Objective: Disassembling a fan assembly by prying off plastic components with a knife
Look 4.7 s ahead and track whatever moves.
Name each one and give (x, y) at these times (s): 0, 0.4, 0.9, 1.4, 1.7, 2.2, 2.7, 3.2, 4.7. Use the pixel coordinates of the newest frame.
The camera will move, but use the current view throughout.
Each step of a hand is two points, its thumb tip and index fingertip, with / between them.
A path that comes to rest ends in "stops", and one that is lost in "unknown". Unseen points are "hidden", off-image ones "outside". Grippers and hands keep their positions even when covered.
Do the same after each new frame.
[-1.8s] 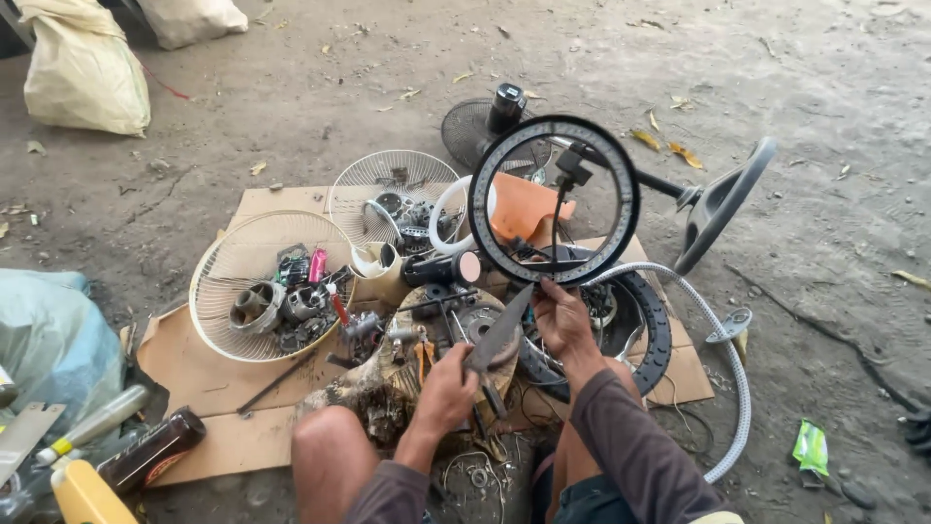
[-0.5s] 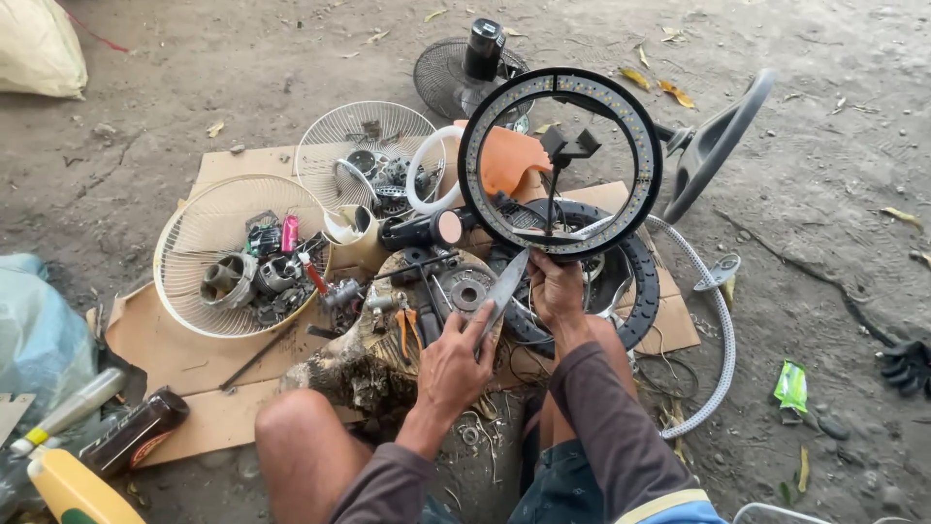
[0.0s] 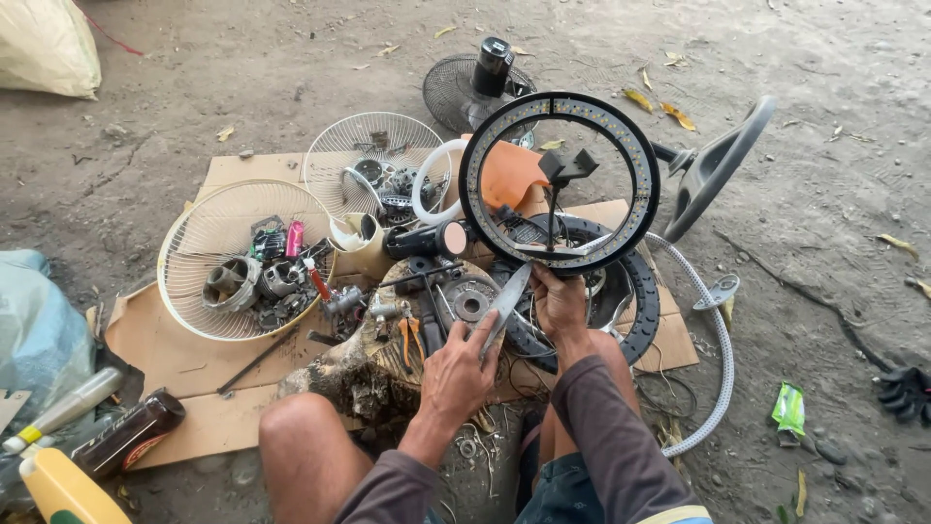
black LED ring light: (559, 183) (555, 181) (526, 182) (520, 221) (513, 265) (515, 264) (502, 290) (500, 292) (496, 295)
large steel knife: (503, 304) (502, 296) (489, 307) (486, 311) (503, 307) (486, 290) (492, 303) (492, 305) (481, 294)
left hand: (490, 348)/(495, 311) (483, 335)/(490, 308) (477, 335)/(479, 305) (472, 346)/(472, 306) (483, 343)/(483, 313) (474, 333)/(477, 304) (483, 339)/(484, 312) (480, 339)/(486, 313) (459, 308)/(460, 303)
right hand: (534, 262)/(551, 252) (534, 264)/(549, 250) (521, 265)/(536, 246) (546, 251)/(546, 251) (573, 248)/(537, 262) (540, 260)/(542, 256) (523, 270)/(535, 263) (512, 269)/(527, 264) (515, 276)/(525, 271)

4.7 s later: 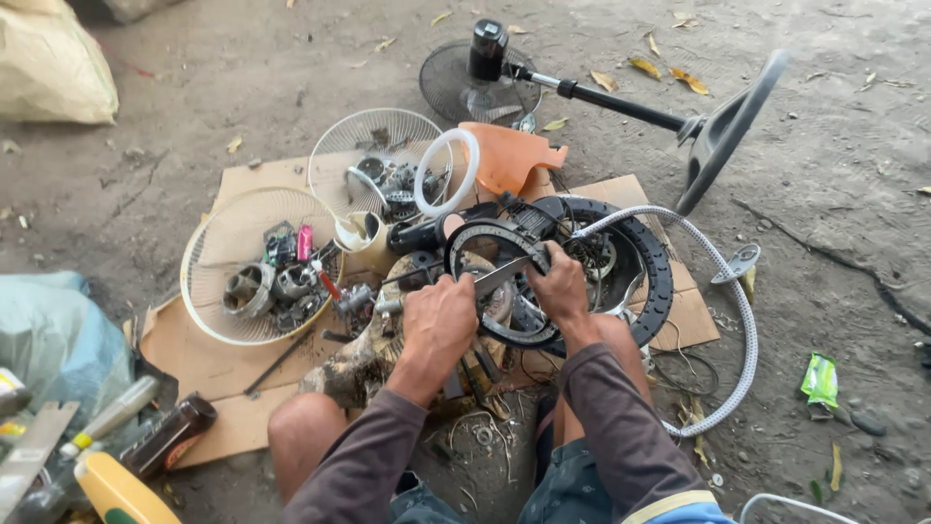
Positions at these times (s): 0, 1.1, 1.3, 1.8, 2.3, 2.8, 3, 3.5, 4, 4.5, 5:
black LED ring light: (503, 282) (497, 283) (492, 284) (489, 277) (479, 279) (483, 283) (487, 289) (509, 274) (515, 269) (504, 272) (504, 278)
large steel knife: (487, 282) (497, 264) (493, 272) (502, 238) (520, 237) (512, 242) (473, 234) (452, 295) (483, 280) (494, 285) (498, 295)
left hand: (466, 297)/(468, 293) (478, 275)/(484, 275) (475, 276)/(475, 278) (499, 262)/(494, 255) (515, 257)/(510, 243) (510, 262)/(502, 263) (472, 247)/(453, 241) (466, 321)/(440, 285) (472, 320)/(475, 283) (486, 326)/(488, 295) (493, 330)/(496, 303)
right hand: (520, 261)/(531, 256) (513, 262)/(523, 255) (515, 264)/(524, 257) (508, 271)/(520, 253) (509, 263)/(513, 254) (504, 266)/(513, 254) (505, 266)/(515, 256) (563, 238)/(543, 252) (539, 258)/(548, 254) (533, 262)/(543, 253) (527, 255)/(541, 253)

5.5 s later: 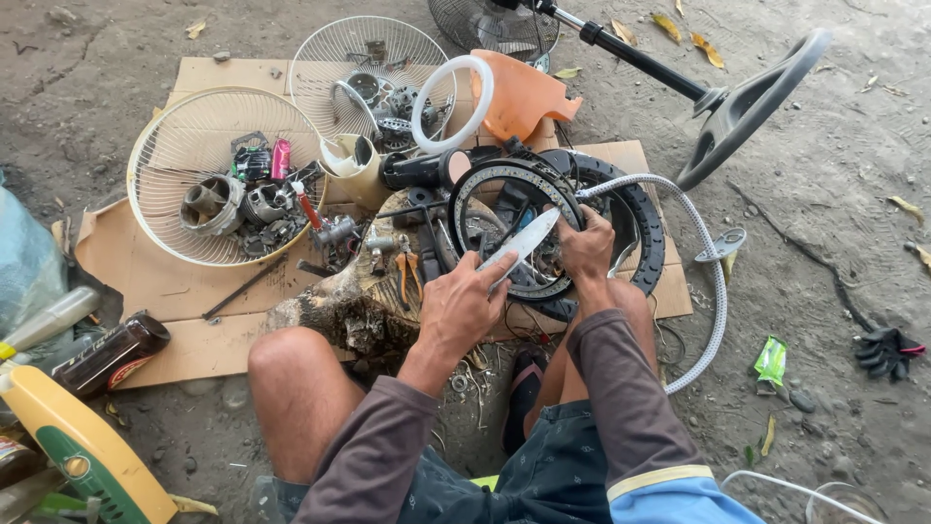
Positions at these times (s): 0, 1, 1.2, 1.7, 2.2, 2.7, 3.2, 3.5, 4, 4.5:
large steel knife: (519, 245) (513, 246) (514, 248) (510, 247) (508, 239) (509, 240) (514, 238) (502, 242) (502, 238) (501, 233)
left hand: (504, 285)/(514, 255) (487, 284)/(509, 248) (482, 288)/(509, 251) (484, 276)/(496, 248) (478, 262)/(486, 247) (487, 263)/(494, 251) (490, 262)/(499, 250) (479, 265)/(483, 250) (481, 249)/(481, 238) (465, 253)/(474, 240)

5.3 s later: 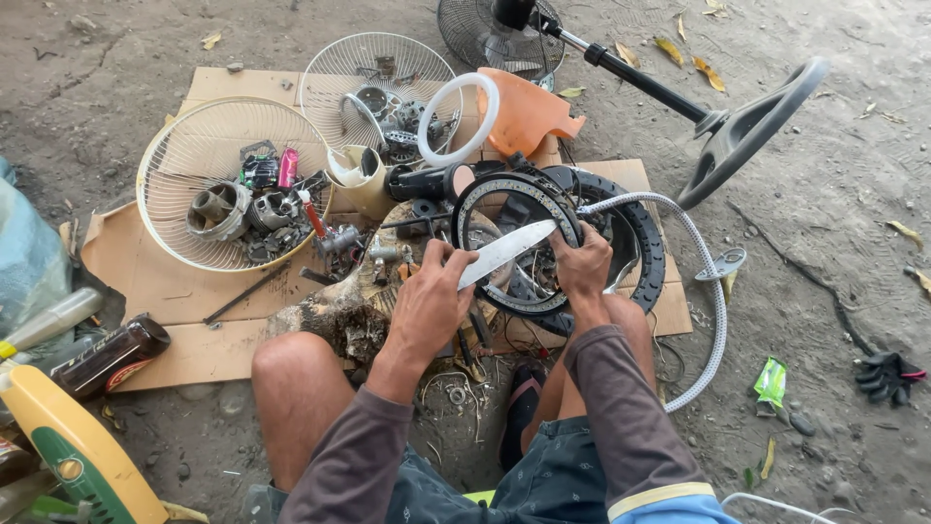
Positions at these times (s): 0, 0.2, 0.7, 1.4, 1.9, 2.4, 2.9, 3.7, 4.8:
left hand: (467, 283)/(472, 257) (475, 281)/(477, 262) (480, 274)/(484, 266) (487, 278)/(487, 268) (490, 279)/(490, 265) (486, 274)/(488, 262) (479, 269)/(485, 262) (482, 302)/(476, 265) (483, 288)/(467, 253)

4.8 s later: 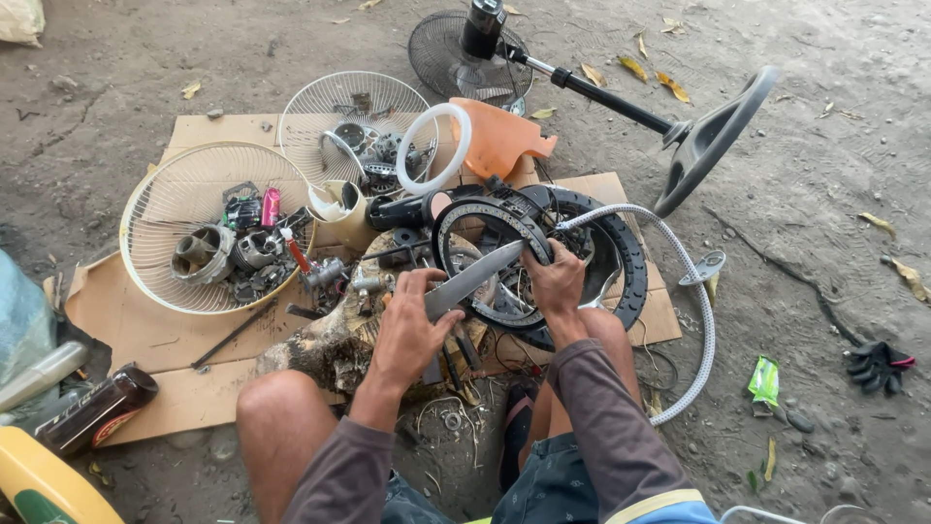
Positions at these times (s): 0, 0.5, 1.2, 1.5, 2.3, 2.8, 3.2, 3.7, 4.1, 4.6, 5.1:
left hand: (461, 312)/(443, 279) (456, 302)/(446, 287) (452, 294)/(455, 286) (450, 296)/(455, 290) (454, 297)/(452, 300) (455, 303)/(443, 287) (460, 305)/(444, 296) (455, 301)/(452, 295) (456, 302)/(458, 300) (458, 326)/(450, 292) (446, 292)/(445, 293)

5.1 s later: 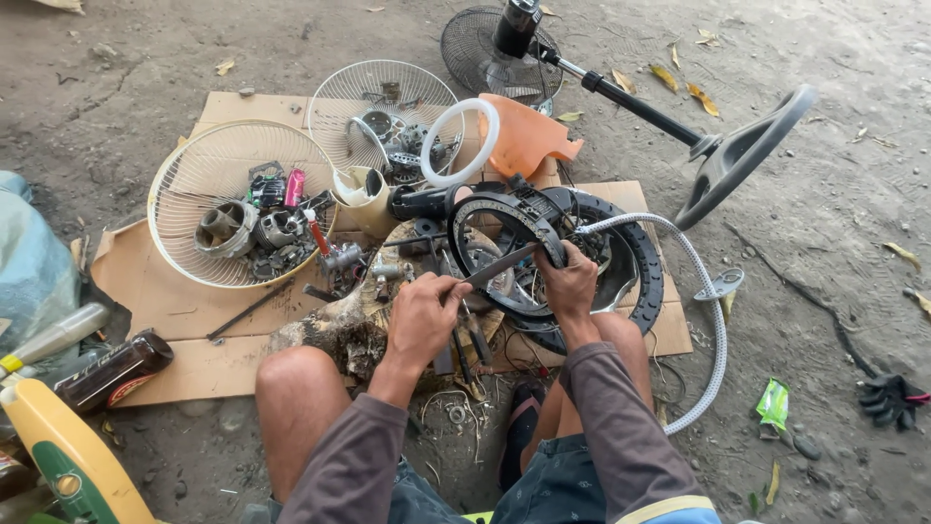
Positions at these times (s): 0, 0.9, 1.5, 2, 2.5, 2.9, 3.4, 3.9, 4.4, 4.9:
left hand: (469, 285)/(467, 287) (479, 302)/(471, 282) (486, 296)/(480, 283) (478, 299)/(473, 278) (467, 285)/(461, 279) (468, 288)/(463, 283) (468, 296)/(462, 287) (486, 311)/(466, 273) (464, 284)/(464, 288) (472, 307)/(462, 282)

